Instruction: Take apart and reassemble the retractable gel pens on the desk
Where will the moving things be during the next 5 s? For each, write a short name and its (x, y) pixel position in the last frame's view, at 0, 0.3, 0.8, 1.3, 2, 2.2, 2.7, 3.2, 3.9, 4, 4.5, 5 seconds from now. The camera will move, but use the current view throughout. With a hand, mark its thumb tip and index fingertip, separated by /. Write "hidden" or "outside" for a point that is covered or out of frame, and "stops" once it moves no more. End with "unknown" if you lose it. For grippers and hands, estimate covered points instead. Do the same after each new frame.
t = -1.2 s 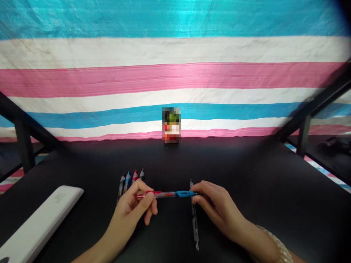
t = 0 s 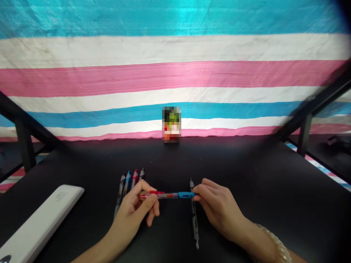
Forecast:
gel pen with red top and blue grip: (170, 195) (169, 198) (170, 196) (152, 209) (151, 222) (151, 221) (151, 220) (146, 209) (142, 197) (141, 197) (143, 191) (143, 191)
gray gel pen: (194, 212) (194, 212) (194, 212) (194, 212) (194, 212) (194, 212) (194, 212) (194, 212) (194, 212) (194, 212) (194, 212) (181, 211)
left hand: (155, 190)/(154, 199) (154, 195)/(154, 198) (155, 194)/(154, 192) (148, 180)/(147, 169) (155, 190)/(155, 180) (154, 189)/(154, 179) (155, 189)/(153, 178) (147, 180)/(145, 171) (147, 175)/(150, 165) (147, 176)/(151, 166) (173, 216)/(197, 209) (171, 214)/(193, 208)
right hand: (195, 193)/(196, 203) (197, 193)/(207, 210) (190, 196)/(199, 216) (191, 201)/(186, 206) (191, 203)/(186, 208) (191, 203)/(187, 208) (190, 202)/(186, 208) (191, 202)/(186, 207) (192, 202)/(187, 208) (193, 201)/(187, 206) (207, 179)/(202, 182) (191, 202)/(192, 210)

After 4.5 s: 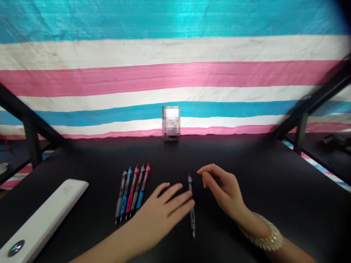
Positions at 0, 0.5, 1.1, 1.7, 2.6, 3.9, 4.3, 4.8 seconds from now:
gray gel pen: (191, 205) (179, 204) (171, 202) (172, 206) (173, 188) (172, 187) (172, 186) (170, 181)
left hand: (172, 208)/(194, 201) (170, 205)/(190, 200) (171, 203)/(171, 212) (170, 202)/(172, 217) (161, 191)/(167, 189) (164, 187)/(165, 186) (164, 188)/(165, 186) (158, 180)/(157, 181)
right hand: (204, 173)/(199, 176) (189, 194)/(190, 201) (189, 193)/(189, 207) (190, 197)/(186, 201) (189, 187)/(190, 190) (188, 182)/(191, 190) (190, 179)/(192, 189) (208, 176)/(211, 176)

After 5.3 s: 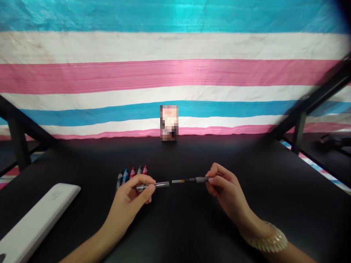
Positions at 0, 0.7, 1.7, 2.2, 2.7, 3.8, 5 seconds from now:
gray gel pen: (167, 183) (170, 188) (168, 190) (168, 192) (168, 192) (160, 198) (154, 206)
left hand: (154, 184)/(154, 185) (158, 189)/(157, 188) (158, 189)/(157, 188) (158, 189)/(157, 189) (159, 190)/(157, 190) (152, 180)/(153, 172) (157, 184)/(154, 171)
right hand: (209, 179)/(211, 179) (192, 190)/(191, 188) (191, 193)/(189, 194) (190, 194)/(189, 198) (188, 196)/(188, 195) (186, 205)/(182, 207) (187, 202)/(182, 204)

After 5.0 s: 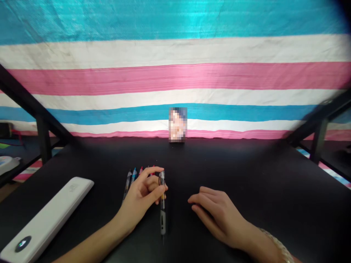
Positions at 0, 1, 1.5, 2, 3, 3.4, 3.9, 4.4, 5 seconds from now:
gel pen with red top and blue grip: (153, 172) (153, 172) (153, 172) (153, 172) (170, 190) (193, 195) (194, 210) stops
gray gel pen: (163, 205) (151, 187) (156, 187) (155, 188) (173, 185) (197, 200) (199, 209) stops
gray gel pen with black clicker: (127, 185) (127, 185) (127, 185) (127, 185) (153, 179) (161, 183) (171, 189) (173, 219) (168, 218)
blue gel pen: (134, 175) (134, 175) (134, 175) (134, 175) (157, 174) (176, 187) (181, 223) (179, 212) (179, 212)
pink gel pen: (141, 171) (141, 171) (141, 171) (141, 171) (161, 180) (182, 185) (186, 221) (184, 211) (184, 211)
gray gel pen: (148, 171) (148, 171) (148, 171) (148, 171) (166, 179) (188, 190) (189, 213) (189, 210) (189, 210)
left hand: (166, 184)/(162, 171) (152, 169)/(147, 155) (162, 175)/(162, 164) (163, 171)/(161, 165) (167, 219)/(179, 193) (202, 243)/(205, 206) (191, 232)/(198, 197) (153, 174)/(158, 171) (161, 195)/(168, 198)
right hand: (195, 204)/(190, 207) (198, 200)/(191, 202) (199, 196)/(193, 199) (200, 198)/(194, 201) (201, 191)/(195, 194) (202, 187)/(197, 190) (201, 182)/(197, 186) (204, 179)/(200, 182) (207, 174)/(203, 177)

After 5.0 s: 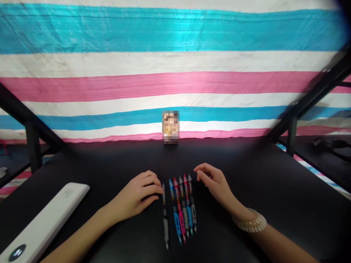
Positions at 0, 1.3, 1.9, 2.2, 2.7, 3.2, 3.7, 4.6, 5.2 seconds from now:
gray gel pen with black clicker: (165, 213) (172, 193) (172, 195) (174, 183) (174, 184) (172, 182) (173, 182) (172, 179) (173, 177)
left hand: (157, 192)/(164, 195) (162, 194)/(169, 187) (165, 197)/(170, 186) (153, 184)/(160, 180) (153, 186)/(160, 181) (153, 184)/(159, 179) (153, 183)/(159, 180) (153, 182)/(157, 178) (147, 178)/(149, 177)
right hand: (199, 171)/(195, 173) (187, 193)/(188, 200) (187, 190)/(186, 195) (192, 181)/(197, 194) (192, 176)/(197, 193) (190, 177)/(193, 188) (191, 176)/(197, 191) (194, 179)/(197, 180) (209, 176)/(214, 176)

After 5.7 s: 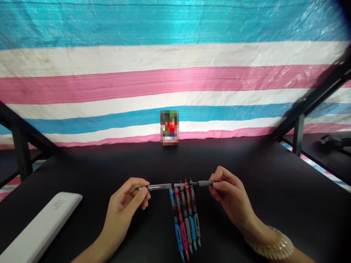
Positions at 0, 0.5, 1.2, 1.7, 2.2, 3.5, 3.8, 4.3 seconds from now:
gray gel pen with black clicker: (172, 186) (173, 193) (172, 192) (171, 192) (172, 192) (172, 194) (169, 198) (151, 208)
left hand: (145, 187)/(147, 186) (151, 192)/(152, 192) (153, 192)/(154, 193) (152, 191)/(153, 192) (152, 191)/(153, 192) (155, 191)/(155, 193) (154, 190)/(153, 186) (147, 182)/(144, 169)
right hand: (214, 184)/(217, 183) (198, 192)/(200, 192) (195, 193)/(195, 194) (200, 189)/(200, 199) (198, 191)/(197, 198) (195, 192)/(202, 209) (188, 214)/(191, 218) (191, 216)/(184, 211)

